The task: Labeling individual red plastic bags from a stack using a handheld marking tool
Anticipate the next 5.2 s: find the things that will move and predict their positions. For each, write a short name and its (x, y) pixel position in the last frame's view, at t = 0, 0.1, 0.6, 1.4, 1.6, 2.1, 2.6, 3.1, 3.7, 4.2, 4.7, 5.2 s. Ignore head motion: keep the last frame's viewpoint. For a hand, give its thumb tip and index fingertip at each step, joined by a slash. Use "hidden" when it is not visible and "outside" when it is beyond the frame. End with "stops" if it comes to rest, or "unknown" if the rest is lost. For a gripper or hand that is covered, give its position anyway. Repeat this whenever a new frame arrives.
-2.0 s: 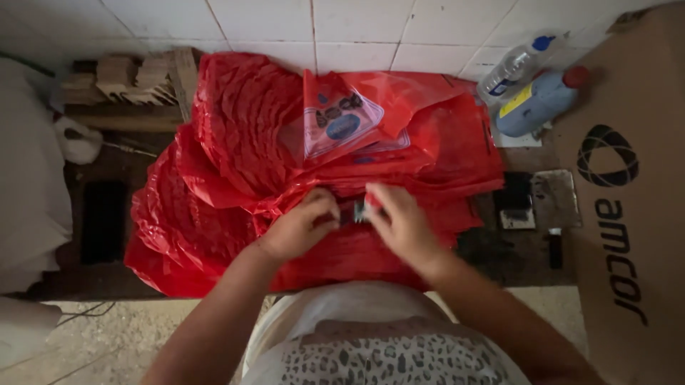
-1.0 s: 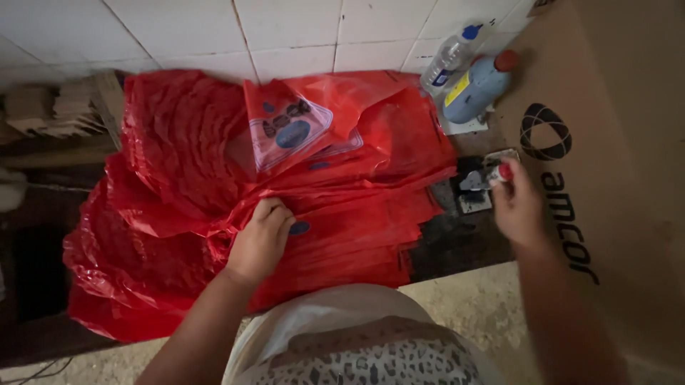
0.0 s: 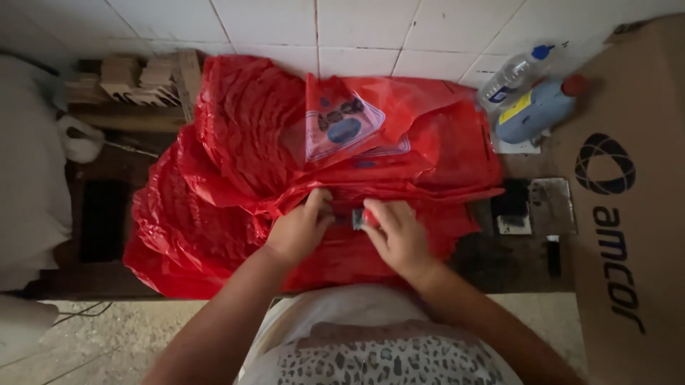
metal hand stamp with red knob: (363, 218) (369, 205) (480, 234) (352, 236) (352, 238) (358, 239) stops
blue-grey ink bottle with yellow label: (534, 111) (534, 111) (534, 111) (534, 111) (534, 111) (534, 111) (534, 111) (534, 111) (534, 111) (534, 111) (530, 116) (497, 208)
dark red bottle cap with applicator stick: (575, 84) (575, 84) (575, 84) (575, 84) (575, 84) (575, 84) (575, 84) (575, 84) (575, 84) (575, 84) (571, 87) (558, 190)
black ink pad with stained metal lid: (531, 206) (531, 206) (531, 206) (531, 206) (531, 206) (531, 206) (541, 208) (551, 209) (540, 211) (553, 218) (574, 215) (574, 215)
left hand: (332, 220)/(328, 201) (330, 237)/(329, 212) (334, 234)/(334, 229) (333, 210)/(329, 213) (333, 220)/(331, 219) (336, 253)/(341, 243) (385, 273)/(388, 263) (423, 287)/(424, 277) (426, 289)/(428, 281) (425, 291)/(427, 281) (410, 278)/(412, 272) (479, 282)/(463, 197)
right hand: (364, 226)/(366, 201) (367, 206)/(370, 178) (499, 234)/(512, 215) (371, 251)/(369, 244) (357, 247)/(358, 238) (415, 280)/(420, 261) (525, 247)/(516, 231) (496, 237)/(492, 219) (551, 242)/(536, 234) (558, 210)/(554, 202) (530, 111)/(574, 88) (502, 228)/(543, 179)

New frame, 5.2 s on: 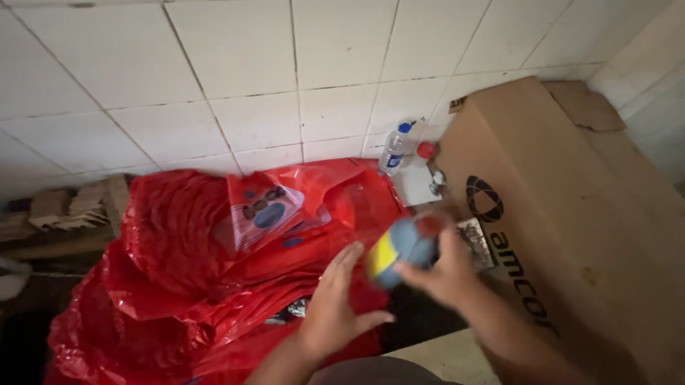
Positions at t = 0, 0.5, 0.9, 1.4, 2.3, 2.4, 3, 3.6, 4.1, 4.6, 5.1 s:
blue-grey ink bottle with yellow label: (400, 251) (396, 305) (399, 318) (400, 318) (401, 318) (401, 318) (401, 315) (398, 313) stops
dark red bottle cap with applicator stick: (430, 226) (430, 294) (432, 308) (434, 306) (434, 307) (435, 307) (432, 303) (465, 293) (506, 287) (488, 297) (512, 294)
left hand: (392, 322)/(359, 248) (393, 332)/(391, 274) (405, 345)/(404, 291) (402, 342)/(401, 290) (403, 341)/(403, 289) (402, 341)/(402, 290) (402, 340)/(400, 288) (401, 337)/(395, 285) stops
right hand: (397, 267)/(420, 219) (422, 296)/(429, 286) (424, 317)/(421, 301) (425, 314)/(427, 310) (428, 318)/(427, 304) (437, 320)/(428, 309) (431, 317)/(420, 294) (462, 301)/(453, 284) (502, 305)/(498, 275) (490, 310)/(480, 284) (516, 312)/(506, 279)

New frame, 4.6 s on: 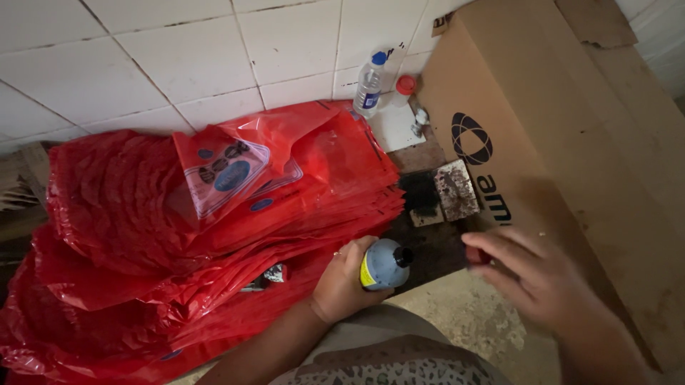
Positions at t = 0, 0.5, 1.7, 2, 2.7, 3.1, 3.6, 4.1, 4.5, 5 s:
dark red bottle cap with applicator stick: (477, 255) (504, 251) (494, 252) (503, 251) (482, 254) (502, 246) (499, 252) (494, 246) (522, 229) (476, 196)
right hand: (479, 268)/(469, 242) (507, 269)/(498, 236) (499, 270)/(485, 236) (506, 267)/(494, 232) (486, 268)/(473, 240) (502, 264)/(493, 228) (502, 264)/(493, 237) (497, 262)/(483, 230) (526, 235)/(516, 216) (469, 203)/(471, 181)

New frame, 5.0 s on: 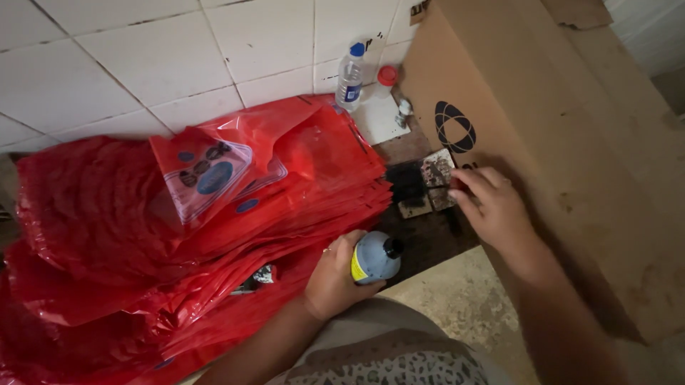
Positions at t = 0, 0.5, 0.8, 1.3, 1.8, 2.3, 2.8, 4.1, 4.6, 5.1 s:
dark red bottle cap with applicator stick: (460, 185) (446, 181) (453, 182) (453, 183) (455, 186) (457, 184) (498, 232) (405, 252) (404, 248) (408, 252)
right hand: (454, 192)/(455, 170) (442, 190)/(440, 171) (449, 189)/(447, 171) (451, 191)/(448, 171) (452, 193)/(449, 173) (452, 189)/(452, 169) (492, 246)/(491, 219) (405, 268)/(401, 246) (416, 272)/(402, 235) (397, 267)/(423, 255)

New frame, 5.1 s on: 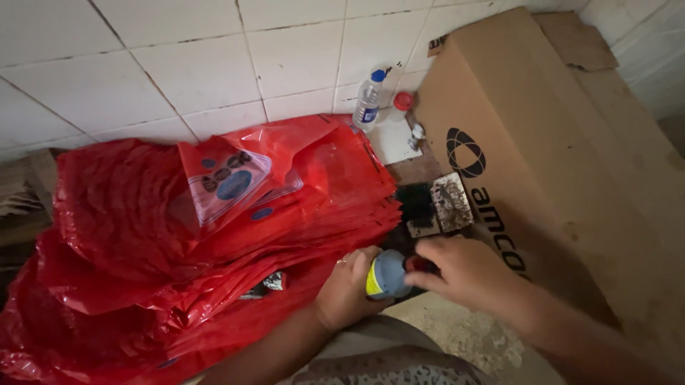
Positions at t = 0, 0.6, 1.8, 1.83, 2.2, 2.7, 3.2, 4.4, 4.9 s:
metal hand stamp with red knob: (267, 284) (267, 284) (267, 284) (267, 284) (267, 284) (267, 284) (291, 278) (427, 198) (428, 197)
blue-grey ink bottle with yellow label: (387, 275) (388, 275) (403, 133) (400, 130) (396, 121) stops
dark red bottle cap with applicator stick: (417, 265) (416, 268) (421, 115) (419, 109) (411, 94) stops
left hand: (390, 301)/(380, 251) (390, 300)/(380, 252) (250, 319)/(244, 311) (248, 319)/(243, 310) (242, 322)/(229, 308) (224, 305)/(221, 271) (217, 284)/(225, 256) (233, 282)/(236, 256) (231, 284)/(235, 259)
right hand: (405, 279)/(431, 270) (423, 283)/(416, 265) (396, 144)/(425, 102) (394, 139)/(423, 98) (387, 119)/(422, 76) (300, 305)/(303, 279) (298, 285)/(294, 263) (429, 204)/(438, 181) (429, 200)/(440, 178)

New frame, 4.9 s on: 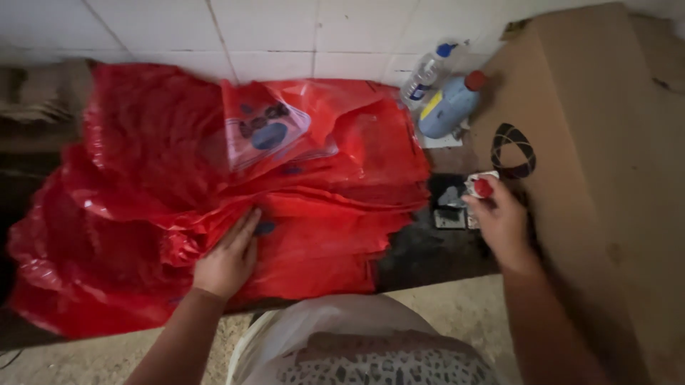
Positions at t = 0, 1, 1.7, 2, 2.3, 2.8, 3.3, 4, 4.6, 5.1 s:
metal hand stamp with red knob: (464, 194) (314, 228) (281, 228) (331, 218) (361, 238) (352, 242) (284, 229) (358, 232) (340, 238) (304, 240)
stack of red plastic bags: (230, 198) (237, 196) (255, 196) (238, 196) (240, 196) (236, 197) (234, 193) (230, 196) (237, 195) (238, 194)
left hand: (251, 238)/(261, 214) (272, 236)/(278, 199) (290, 237)/(293, 202) (275, 263)/(274, 223) (272, 250)/(274, 239) (274, 237)/(271, 232) (267, 218)/(266, 216) (265, 225)/(276, 200) (269, 223)/(280, 201) (270, 224)/(283, 214)
right hand: (464, 197)/(481, 177) (318, 235)/(329, 203) (282, 235)/(291, 207) (341, 224)/(358, 197) (371, 243)/(389, 217) (361, 249)/(376, 221) (281, 238)/(288, 214) (369, 237)/(385, 208) (352, 242)/(366, 213) (309, 247)/(319, 217)

